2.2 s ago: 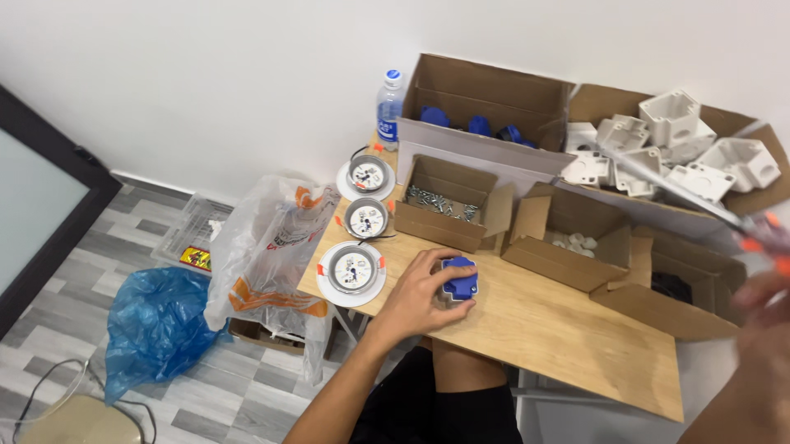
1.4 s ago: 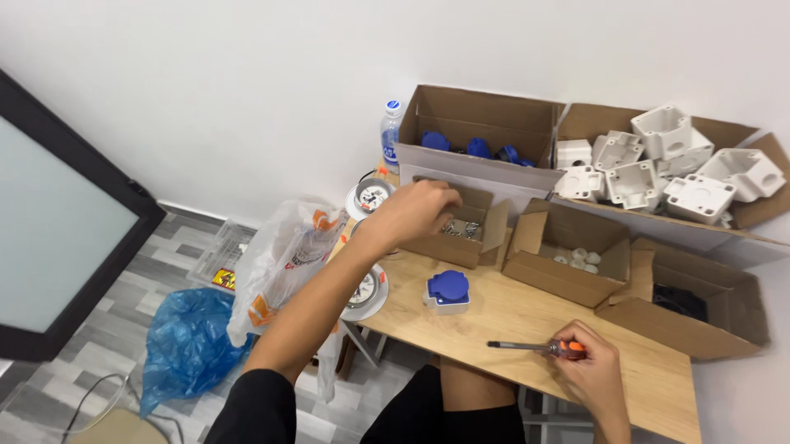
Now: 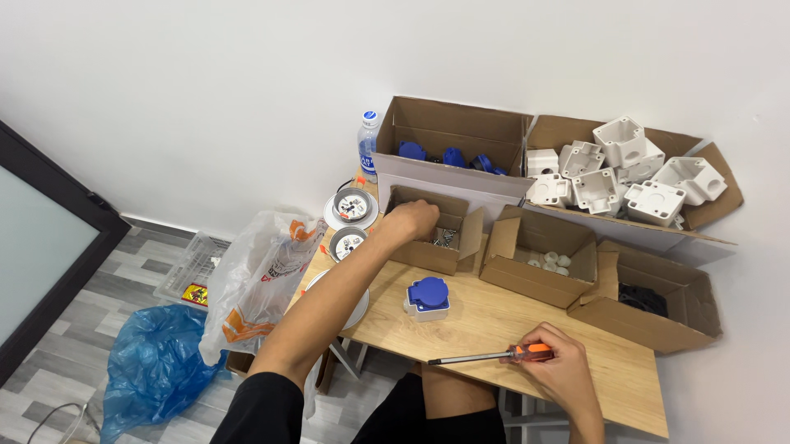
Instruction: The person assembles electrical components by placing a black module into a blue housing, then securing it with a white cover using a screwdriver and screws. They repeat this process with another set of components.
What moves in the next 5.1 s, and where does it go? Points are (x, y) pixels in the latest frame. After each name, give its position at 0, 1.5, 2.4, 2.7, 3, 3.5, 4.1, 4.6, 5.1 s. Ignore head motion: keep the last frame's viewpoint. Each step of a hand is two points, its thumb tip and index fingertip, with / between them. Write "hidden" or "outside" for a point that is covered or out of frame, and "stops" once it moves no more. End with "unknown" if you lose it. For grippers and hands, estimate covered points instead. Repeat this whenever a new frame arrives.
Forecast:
orange-handled screwdriver: (496, 356) (497, 355) (497, 355) (498, 355) (513, 346) (530, 302) (516, 300) stops
left hand: (420, 232)/(422, 227) (420, 235)/(438, 243) (425, 240)/(429, 239) (423, 240)/(431, 242) (431, 222)/(441, 228) (452, 234)/(454, 227) (459, 236)/(463, 231) (461, 239)/(467, 235) (461, 244)/(465, 240)
right hand: (506, 357)/(518, 356) (501, 357)/(517, 354) (498, 359)/(518, 355) (501, 358)/(517, 354) (507, 362)/(520, 344) (527, 335)/(535, 310) (524, 335)/(529, 310) stops

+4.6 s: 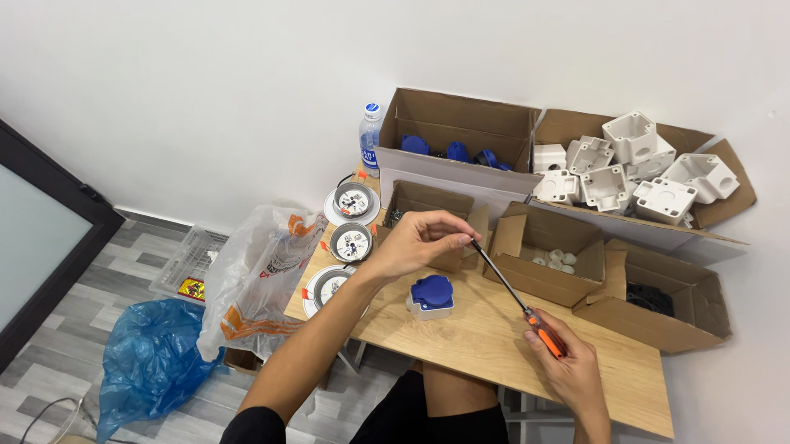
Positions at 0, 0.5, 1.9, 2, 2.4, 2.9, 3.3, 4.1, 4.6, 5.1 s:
orange-handled screwdriver: (520, 302) (519, 306) (493, 264) (485, 260) (481, 256) (478, 254) (481, 253) (472, 253) stops
small metal screw: (472, 239) (471, 246) (431, 299) (432, 297) stops
left hand: (468, 240)/(475, 235) (469, 245)/(473, 240) (442, 313)/(437, 273) stops
right hand: (527, 337)/(531, 311) (527, 336)/(531, 312) (524, 255)/(544, 202) (512, 252)/(526, 199) (501, 245)/(513, 197) (496, 247)/(507, 197) (502, 247)/(511, 197) (511, 231)/(497, 188) (481, 229)/(488, 193) (482, 232)/(498, 192)

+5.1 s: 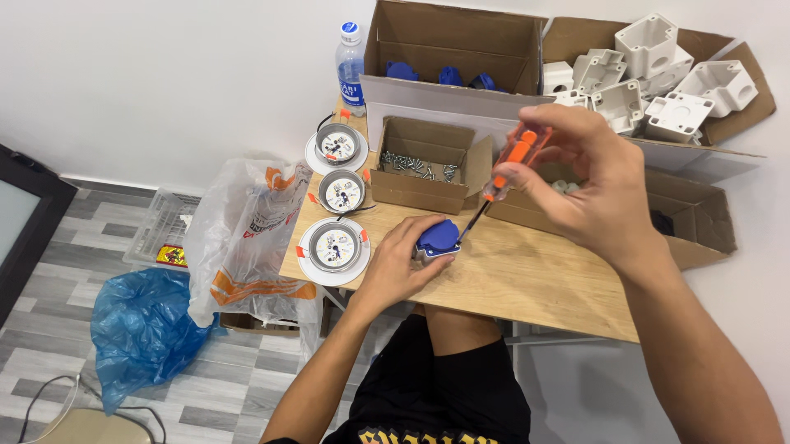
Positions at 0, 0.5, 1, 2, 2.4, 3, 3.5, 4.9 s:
orange-handled screwdriver: (492, 191) (492, 189) (495, 195) (499, 195) (505, 198) (502, 202) (506, 208) (489, 193)
right hand: (505, 169)/(529, 117) (524, 168)/(516, 113) (490, 184)/(516, 121) (490, 186)/(519, 132) (542, 171)/(526, 116) (498, 156)/(530, 158) (544, 198)/(508, 139) (484, 177)/(500, 124)

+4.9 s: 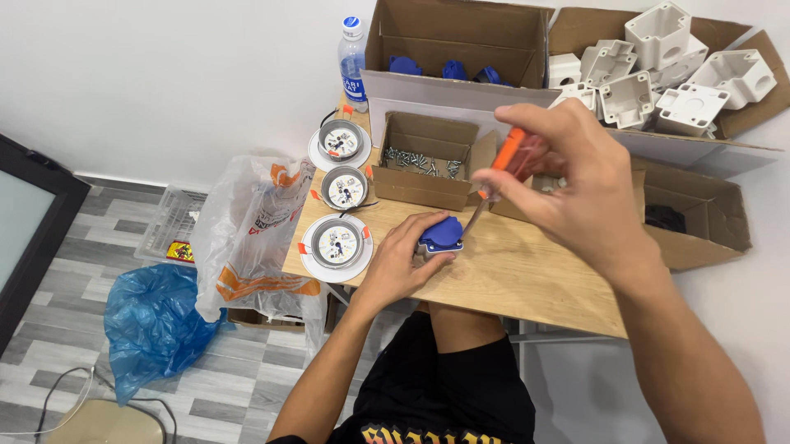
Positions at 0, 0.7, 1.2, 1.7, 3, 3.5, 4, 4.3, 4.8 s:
orange-handled screwdriver: (489, 189) (486, 190) (485, 187) (486, 193) (545, 280) (503, 328) (489, 350) (480, 344) (480, 359)
blue and white socket assembly: (441, 237) (440, 237) (440, 237) (440, 238) (418, 236) (442, 235) (447, 246) stops
small metal screw: (459, 244) (459, 245) (460, 245) (462, 246) (435, 255) hidden hidden hidden hidden
left hand: (453, 256)/(447, 214) (453, 256)/(446, 214) (452, 256)/(446, 214) (452, 258)/(447, 215) (424, 230)/(409, 202) (456, 229)/(450, 208) (464, 244)/(460, 221) stops
right hand: (484, 173)/(500, 117) (503, 178)/(493, 122) (485, 158)/(510, 101) (469, 190)/(487, 128) (596, 311)/(595, 283) (517, 363)/(528, 339) (518, 368)/(496, 384) (486, 382)/(487, 364) (494, 376)/(480, 386)

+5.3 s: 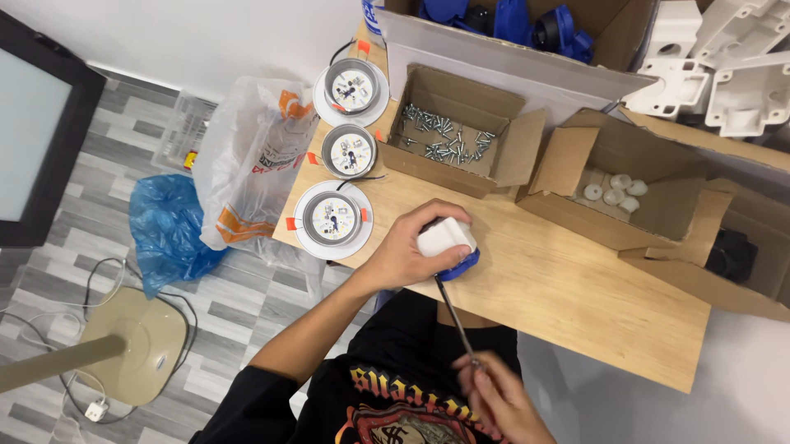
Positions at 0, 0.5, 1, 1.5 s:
orange-handled screwdriver: (470, 352) (471, 378) (504, 414) (619, 293)
blue and white socket assembly: (448, 248) (442, 266) (412, 263) (434, 248)
left hand: (467, 252)/(468, 225) (463, 292)/(463, 243) (434, 293)/(423, 240) (451, 287)/(435, 206)
right hand: (477, 375)/(448, 378) (480, 383)/(444, 401) (530, 413)/(517, 414) (586, 329)/(578, 325)

